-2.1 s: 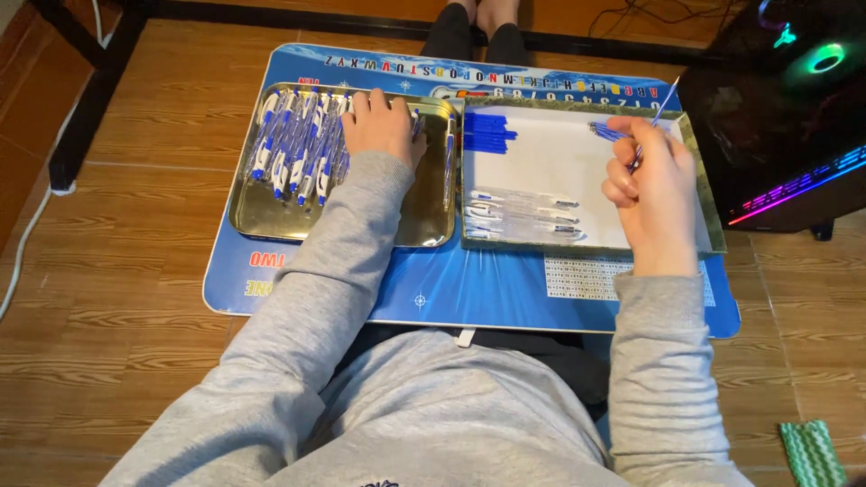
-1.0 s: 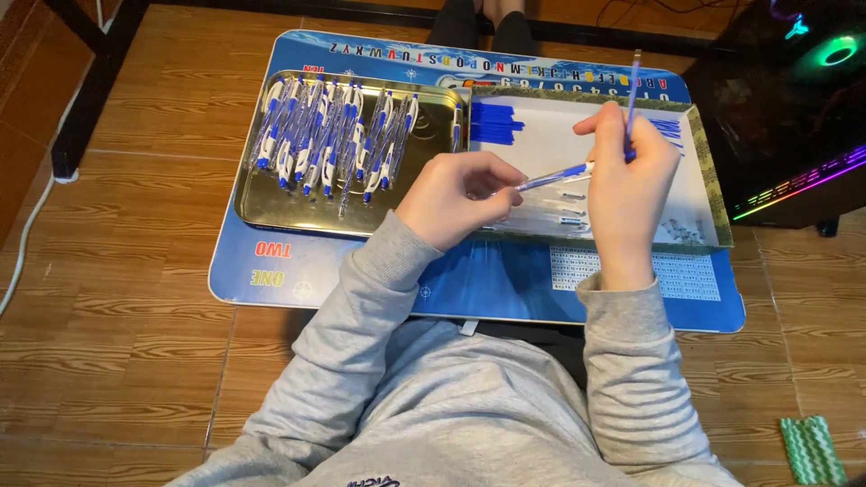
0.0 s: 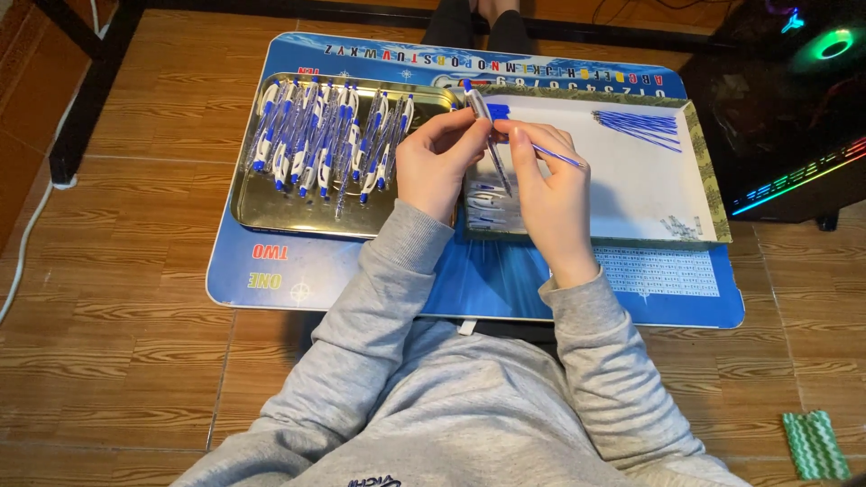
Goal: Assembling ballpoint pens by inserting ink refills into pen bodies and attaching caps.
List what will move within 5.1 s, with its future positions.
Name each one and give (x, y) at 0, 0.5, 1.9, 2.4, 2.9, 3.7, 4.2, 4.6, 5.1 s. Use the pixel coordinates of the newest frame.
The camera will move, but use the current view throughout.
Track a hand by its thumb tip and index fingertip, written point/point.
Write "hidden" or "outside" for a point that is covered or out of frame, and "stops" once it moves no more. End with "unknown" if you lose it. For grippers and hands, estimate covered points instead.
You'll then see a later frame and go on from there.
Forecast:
blue ink refill: (539, 146) (549, 135) (750, 90) hidden hidden (479, 140) (498, 113) (557, 47) (694, 47)
clear pen body with white clip: (489, 139) (503, 150) (507, 186) (450, 144) (435, 80) (429, 92) (452, 88) (522, 51) (640, 78)
blue pen plunger cap: (468, 87) (511, 89) (692, 94) hidden hidden hidden hidden hidden hidden
blue ink refill: hidden hidden hidden hidden hidden hidden hidden (514, 57) (489, 46)
left hand: (489, 120)/(476, 111) (519, 143)/(506, 121) (522, 176)/(533, 174) (444, 112)/(472, 106) (436, 37)/(460, 31) (419, 50)/(438, 45) (432, 57)/(442, 49) (480, 84)/(494, 78) (474, 80)/(488, 76)
right hand: (520, 129)/(498, 123) (550, 123)/(523, 121) (734, 71)/(697, 92) unknown

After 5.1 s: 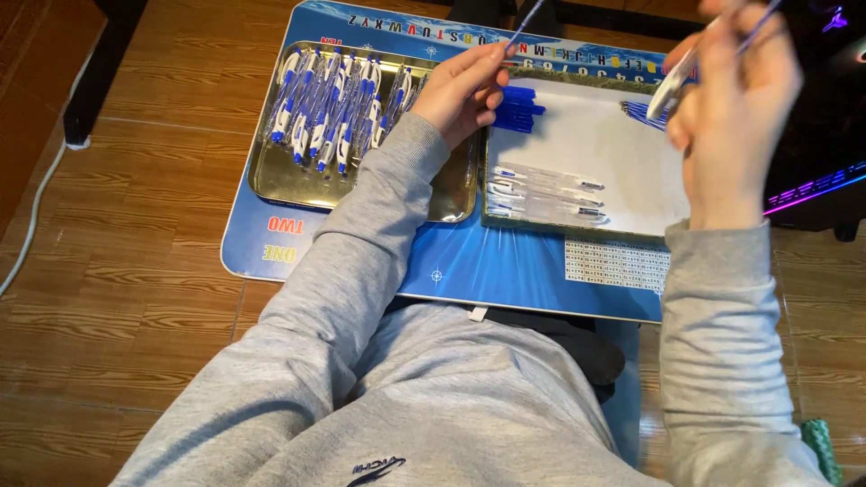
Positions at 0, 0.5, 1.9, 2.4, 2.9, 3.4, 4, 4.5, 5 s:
blue ink refill: (751, 34) (600, 130) (533, 123) (528, 138) (535, 143) (622, 24) (711, 97) (713, 190) (718, 181)
clear pen body with white clip: (687, 65) (590, 134) (542, 143) (536, 170) stops
blue ink refill: (525, 23) (493, 14) (494, 24) (495, 24) (495, 25) (541, 63) (544, 61) (541, 54) (539, 49)
left hand: (506, 59)/(520, 56) (485, 37)/(498, 36) (489, 43)/(499, 41) (490, 42)/(499, 44) (491, 42)/(500, 44) (521, 76)/(524, 79) (523, 82)/(528, 84) (518, 81)/(522, 83) (516, 75)/(520, 74)
right hand: (725, 27)/(724, 40) (584, 140)/(578, 119) (530, 138)/(533, 136) (517, 162)/(519, 163) (524, 161)/(528, 165) (594, 33)/(577, 17) (659, 106)/(659, 114) (696, 209)/(690, 213) (694, 197)/(695, 207)

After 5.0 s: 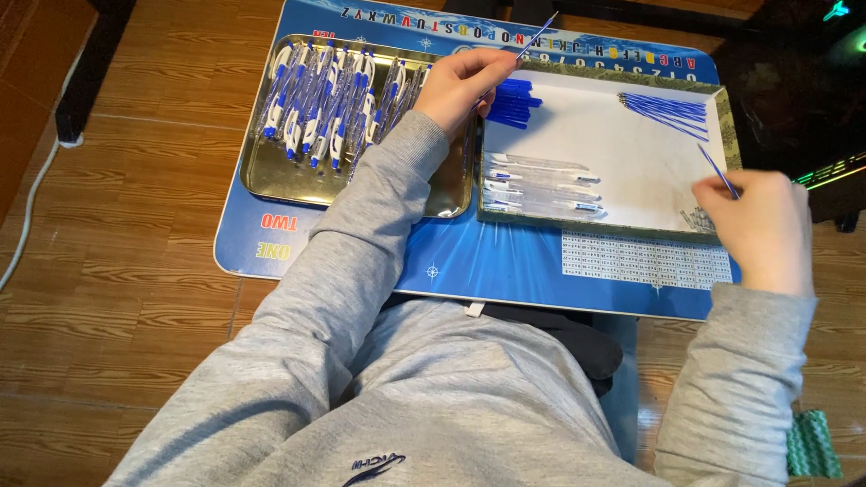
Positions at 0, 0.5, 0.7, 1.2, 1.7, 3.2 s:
blue ink refill: (719, 172) (584, 52) (711, 92) (781, 97) (768, 68) (662, 107)
blue ink refill: (534, 38) (550, 85) (652, 131) (719, 127) (717, 97) (652, 103)
left hand: (511, 65)/(516, 64) (533, 91)/(539, 89) (531, 86)/(541, 86) (531, 81)/(540, 87) (528, 81)/(535, 90) (526, 83)/(534, 90)
right hand: (694, 188)/(695, 198) (574, 61)/(568, 80) (685, 89)/(675, 102) (758, 104)/(749, 113) (753, 75)/(740, 85) (658, 114)/(662, 117)

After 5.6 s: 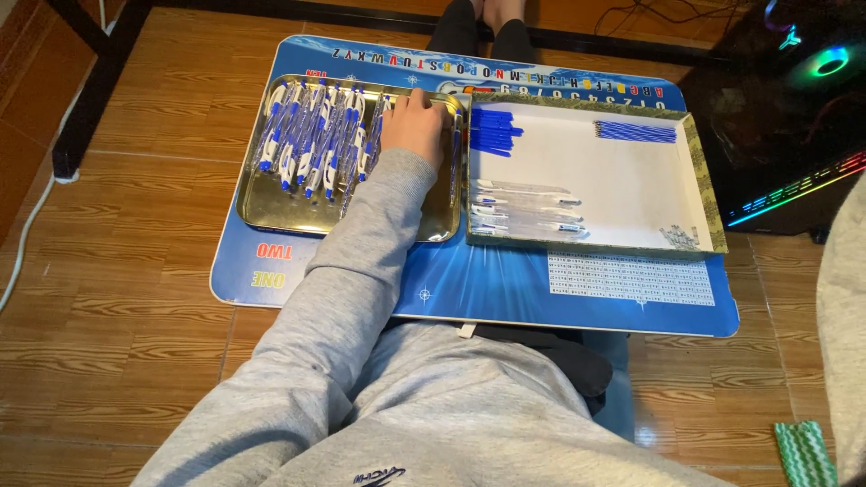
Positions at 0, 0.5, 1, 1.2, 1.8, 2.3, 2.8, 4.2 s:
blue ink refill: hidden hidden hidden (640, 145) (554, 102) (542, 120) (533, 127) (520, 143)
clear pen body with white clip: hidden hidden (433, 108) (420, 91) (489, 111) (487, 119) (484, 119) (478, 114)
left hand: (434, 145)/(442, 121) (431, 131)/(427, 115) (434, 122)/(423, 103) (423, 67)/(419, 38) (487, 76)/(487, 72) (484, 82)/(479, 78) (492, 101)/(478, 83) (487, 99)/(479, 81)

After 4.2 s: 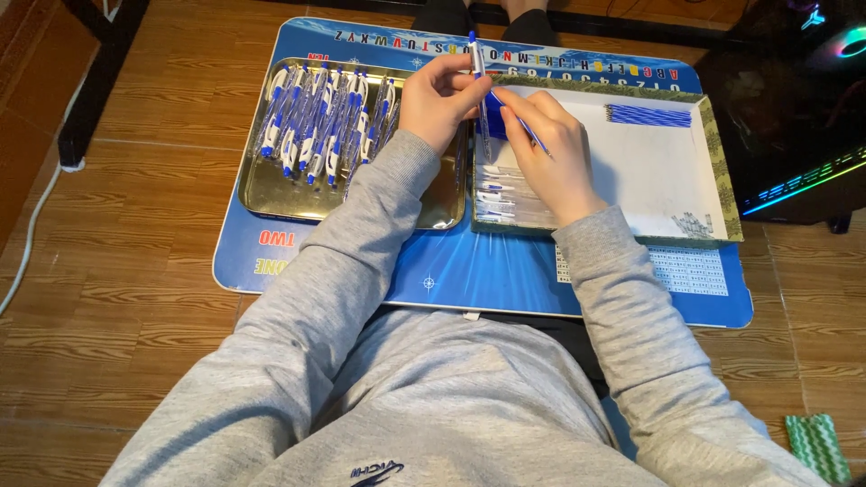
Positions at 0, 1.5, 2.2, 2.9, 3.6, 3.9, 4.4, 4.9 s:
blue ink refill: (525, 127) (547, 96) (551, 88) (635, 48) (551, 94) (526, 94) (525, 97) (527, 122)
clear pen body with white clip: (482, 97) (502, 105) (497, 94) (506, 93) (496, 90) stops
blue pen plunger cap: (472, 35) (510, 42) (534, 59) (554, 59) (538, 108) (514, 112) hidden hidden
left hand: (491, 81)/(483, 63) (512, 97)/(507, 70) (514, 97)/(511, 77) (522, 110)/(518, 89) (501, 89)/(509, 99) stops
right hand: (507, 112)/(497, 90) (528, 90)/(511, 115) (581, 67)/(551, 56) (571, 40)/(554, 43) (549, 117)/(553, 122) (522, 110)/(532, 132) (516, 107)/(527, 133) (498, 148)/(531, 145)

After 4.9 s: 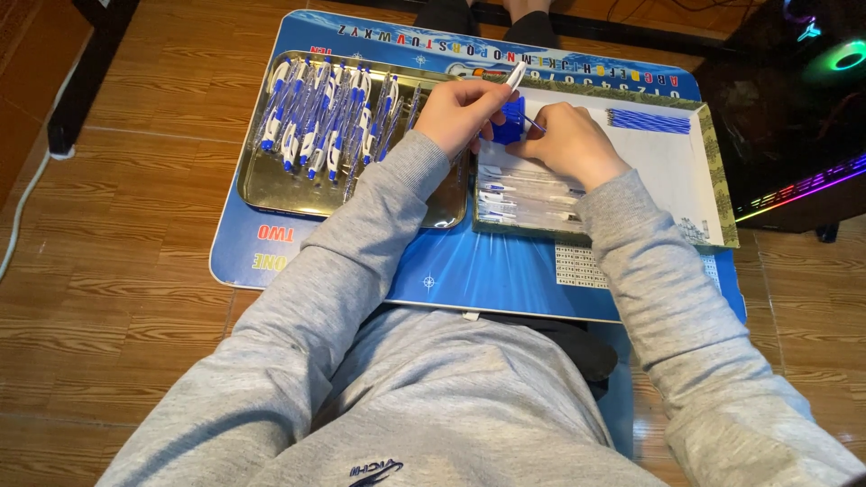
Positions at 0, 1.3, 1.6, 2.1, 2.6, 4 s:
blue ink refill: (533, 123) (618, 78) (722, 19) (577, 133) (552, 157) (718, 163)
clear pen body with white clip: (505, 92) (571, 58) (631, 19) (549, 134) (535, 169) (537, 176)
blue ink refill: hidden (557, 66) (553, 68) (527, 49) (516, 44) (549, 79)
left hand: (509, 89)/(517, 101) (517, 97)/(525, 85) (520, 97)/(531, 84) (509, 78)/(522, 76) (504, 71)/(520, 71) (522, 101)/(528, 100)
right hand: (503, 149)/(536, 147) (565, 72)/(559, 52) (650, 9)/(645, 17) (555, 136)/(551, 128) (532, 172)/(536, 172) (679, 166)/(676, 162)

